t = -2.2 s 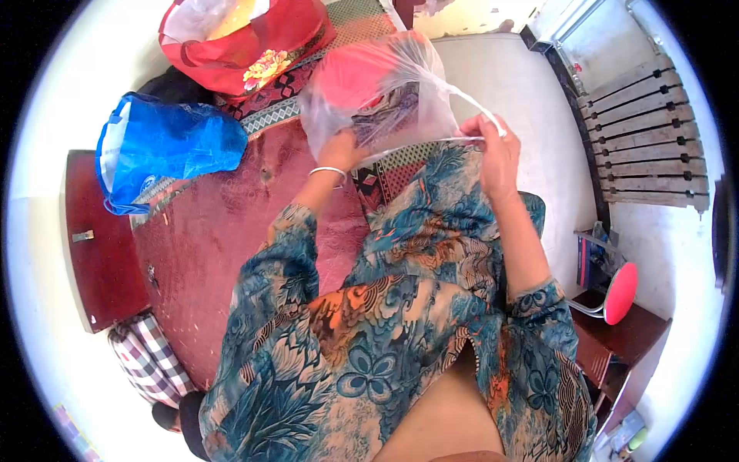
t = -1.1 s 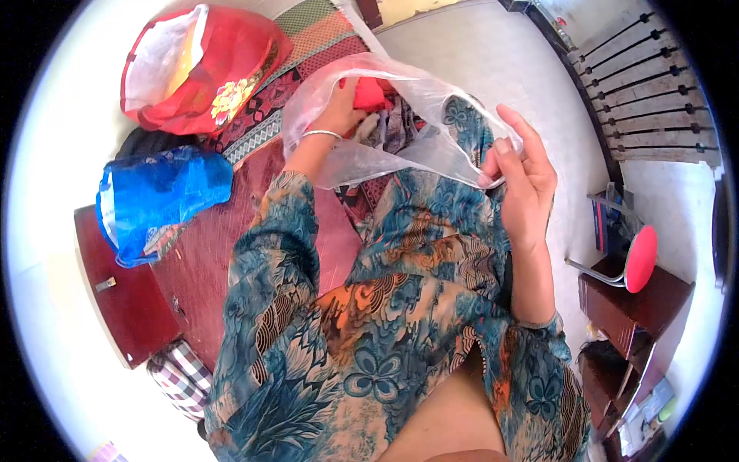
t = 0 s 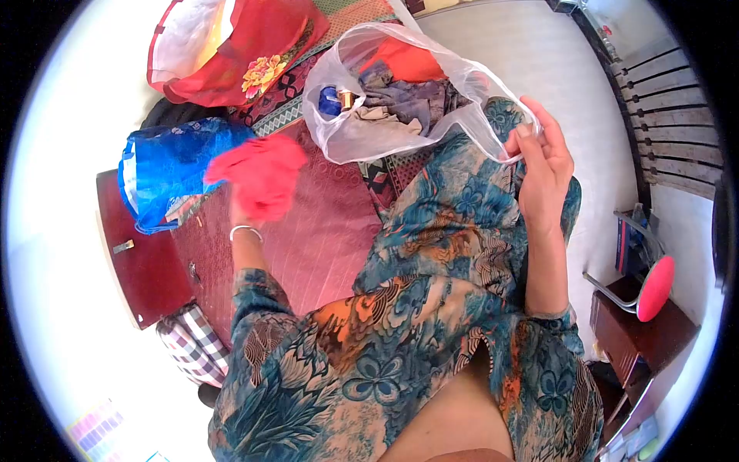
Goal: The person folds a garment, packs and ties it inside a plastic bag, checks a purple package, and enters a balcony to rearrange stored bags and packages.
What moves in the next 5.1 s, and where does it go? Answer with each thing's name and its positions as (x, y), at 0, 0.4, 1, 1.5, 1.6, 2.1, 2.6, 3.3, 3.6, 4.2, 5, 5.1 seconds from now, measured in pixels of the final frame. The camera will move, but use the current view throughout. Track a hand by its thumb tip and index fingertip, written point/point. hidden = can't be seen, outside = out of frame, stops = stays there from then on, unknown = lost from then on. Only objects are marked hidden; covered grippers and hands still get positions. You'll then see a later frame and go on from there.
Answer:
translucent white plastic bag: (393, 95) (391, 92) (395, 104) (395, 105) (394, 104) (401, 113) (389, 104) (384, 105) (378, 105) stops
coral red underwear: (260, 171) (313, 179) stops
beige socks: (386, 121) (386, 121) (379, 146) (375, 135) (371, 133) (394, 154) (368, 131) stops
left hand: (246, 181)/(251, 170) (311, 129)/(308, 113) (367, 153)/(360, 116) (352, 127)/(356, 122) (348, 122)/(354, 117) (385, 176)/(391, 147) (328, 97)/(320, 90) (352, 110)/(348, 93) (330, 79)/(327, 78) (333, 100)/(329, 89) (322, 83)/(329, 83) (321, 79)/(329, 79)
right hand: (522, 127)/(521, 101) (511, 132)/(510, 103) (492, 154)/(492, 122) (492, 158)/(493, 125) (492, 158)/(492, 126) (481, 163)/(479, 133) (478, 166)/(475, 135) (477, 166)/(477, 133) (472, 167)/(471, 133) (475, 165)/(474, 134) (475, 165)/(475, 131) (480, 164)/(481, 130)

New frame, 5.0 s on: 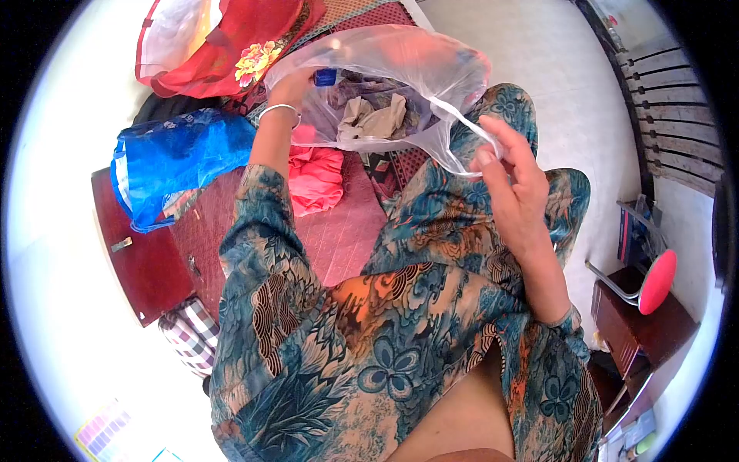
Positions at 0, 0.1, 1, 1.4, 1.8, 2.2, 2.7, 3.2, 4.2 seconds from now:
translucent white plastic bag: (381, 90) (381, 90) (397, 85) (398, 73) (397, 76) (393, 81) (384, 88) (394, 91) (403, 88)
orange garment: (418, 49) (418, 49) (418, 49) (418, 49) (422, 47) (441, 79) (439, 111) (411, 73) (433, 66)
blue container: (324, 77) (325, 73) (346, 85) (335, 88) (335, 88) (335, 88) (335, 88) hidden hidden
left hand: (316, 67)/(323, 67) (315, 62)/(323, 62) (355, 93)/(349, 70) (384, 35)/(372, 14) (412, 59)/(383, 24) (411, 91)/(415, 74) (418, 147)/(409, 132) (385, 87)/(391, 68) (394, 76)/(399, 53)
right hand: (484, 154)/(485, 120) (490, 153)/(491, 119) (565, 107)/(579, 65) (566, 90)/(581, 45) (552, 87)/(564, 39) (552, 90)/(558, 42) (551, 93)/(562, 50) (557, 98)/(566, 51) (557, 100)/(571, 54)

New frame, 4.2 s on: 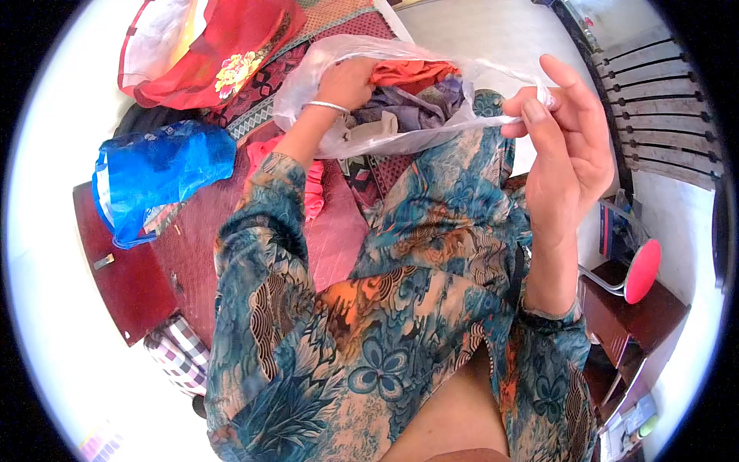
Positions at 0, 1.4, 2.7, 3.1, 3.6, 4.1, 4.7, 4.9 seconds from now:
translucent white plastic bag: (381, 97) (359, 94) (375, 99) (346, 100) (335, 124) (348, 123) (447, 125) (447, 125)
coral red underwear: (303, 180) (303, 180) (303, 180) (303, 180) (284, 181) (248, 168) (519, 36) (620, 151)
purple-grey patterned garment: (413, 106) (356, 90) (303, 92) (386, 89) (378, 93) stops
orange garment: (410, 75) (418, 60) stops
left hand: (371, 86)/(376, 62) (297, 81)/(291, 65) (286, 107)/(273, 87) (359, 122)/(369, 85) (279, 159)/(262, 144) (211, 150)/(207, 147) unknown
right hand: (532, 103)/(545, 58) (512, 146)/(522, 103) (518, 169)/(528, 130) (507, 157)/(514, 119) (502, 153)/(508, 117) (495, 143)/(503, 103) (567, 126)/(561, 95) (609, 168)/(598, 141)

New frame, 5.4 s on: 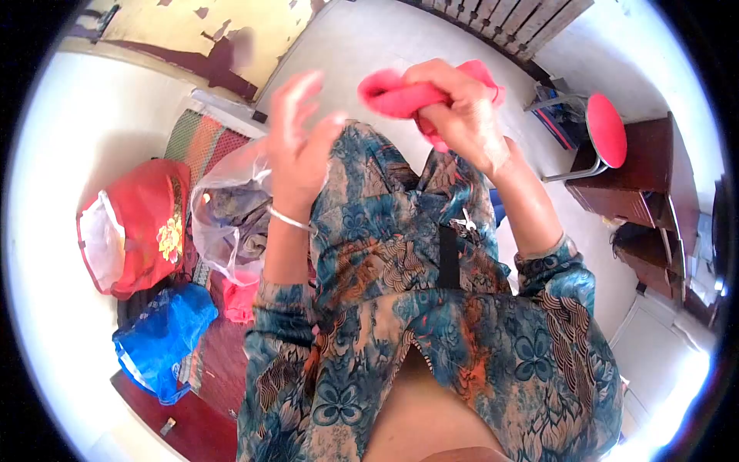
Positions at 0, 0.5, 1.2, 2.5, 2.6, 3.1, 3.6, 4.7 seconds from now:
coral red underwear: (421, 97) (385, 149) (363, 124) (385, 165) (384, 162) (386, 99) (383, 112) (390, 158)
left hand: (333, 117)/(313, 79) (370, 134)/(376, 100) (296, 152)/(294, 138) (275, 145)/(275, 139) (270, 135)/(270, 128) (274, 75)/(273, 61) (259, 87)/(256, 79) (294, 148)/(297, 141)
right hand: (424, 104)/(412, 84) (418, 114)/(405, 97) (470, 132)/(455, 119) (460, 217)/(460, 204) (468, 211)/(465, 198) (516, 89)/(516, 84) (493, 89)/(482, 78) (486, 155)/(480, 143)

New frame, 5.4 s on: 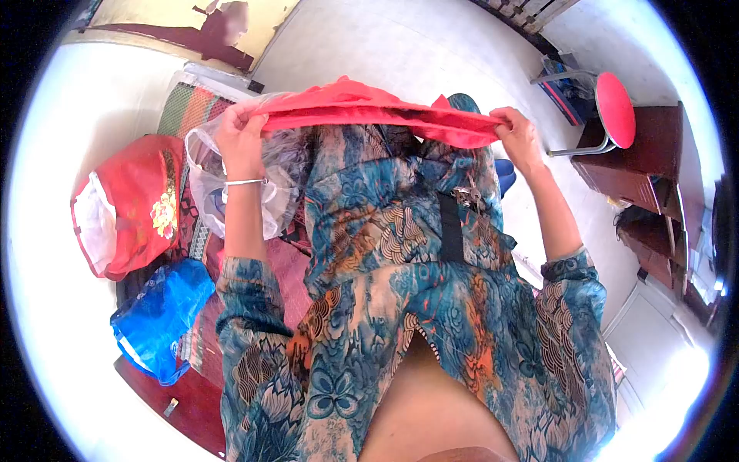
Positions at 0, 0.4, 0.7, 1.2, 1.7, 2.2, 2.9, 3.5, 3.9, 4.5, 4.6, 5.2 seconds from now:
coral red underwear: (375, 113) (377, 65) (379, 46) (372, 51) (367, 44) (380, 76) (413, 59) (346, 0) (338, 108) (345, 163) (344, 159) (352, 41)
left hand: (262, 113)/(257, 103) (237, 56)/(234, 45) (226, 46)/(226, 36) (220, 56)/(228, 44) (188, 78)/(183, 51) outside (364, 68)/(365, 42) outside (302, 175)/(305, 149) (338, 244)/(345, 223) (332, 225)/(338, 202) (275, 77)/(277, 46)
right hand: (499, 125)/(493, 112) (513, 37)/(506, 40) (530, 19)/(519, 14) (538, 22)/(526, 5) (591, 53)/(593, 33) outside outside outside (440, 118)/(418, 112) (445, 190)/(435, 186) (446, 174)/(435, 167) (483, 51)/(461, 26)

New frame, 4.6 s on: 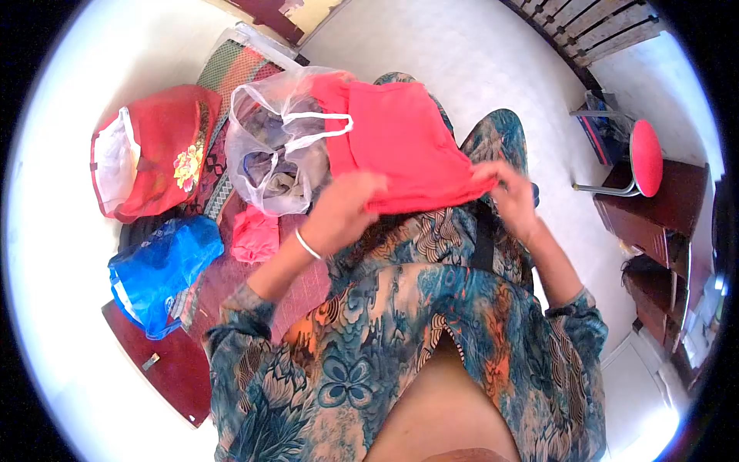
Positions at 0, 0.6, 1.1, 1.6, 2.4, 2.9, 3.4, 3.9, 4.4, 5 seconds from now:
translucent white plastic bag: (281, 143) (281, 143) (281, 143) (281, 143) (281, 143) (281, 143) (281, 143) (259, 156) (170, 199) (135, 215)
coral red underwear: (395, 146) (446, 33) (402, 126) (398, 119) (396, 115) (389, 120) (440, 157) (299, 24) (301, 164) (256, 172)
left hand: (370, 208)/(382, 186) (361, 45)/(370, 16) (356, 152)/(354, 129) (351, 106)/(327, 98) (376, 119)/(358, 99) (385, 131)/(373, 108) (330, 153)/(333, 135) (265, 183)/(257, 169) (174, 216)/(161, 205) (169, 210)/(153, 196)
right hand: (488, 183)/(480, 174) (557, 77)/(544, 49) (481, 155)/(469, 140) (439, 126)/(444, 125) (392, 142)/(376, 113) (396, 158)/(381, 133) (467, 156)/(458, 137) (324, 36)/(321, 14) (319, 148)/(309, 139) (264, 157)/(250, 152)

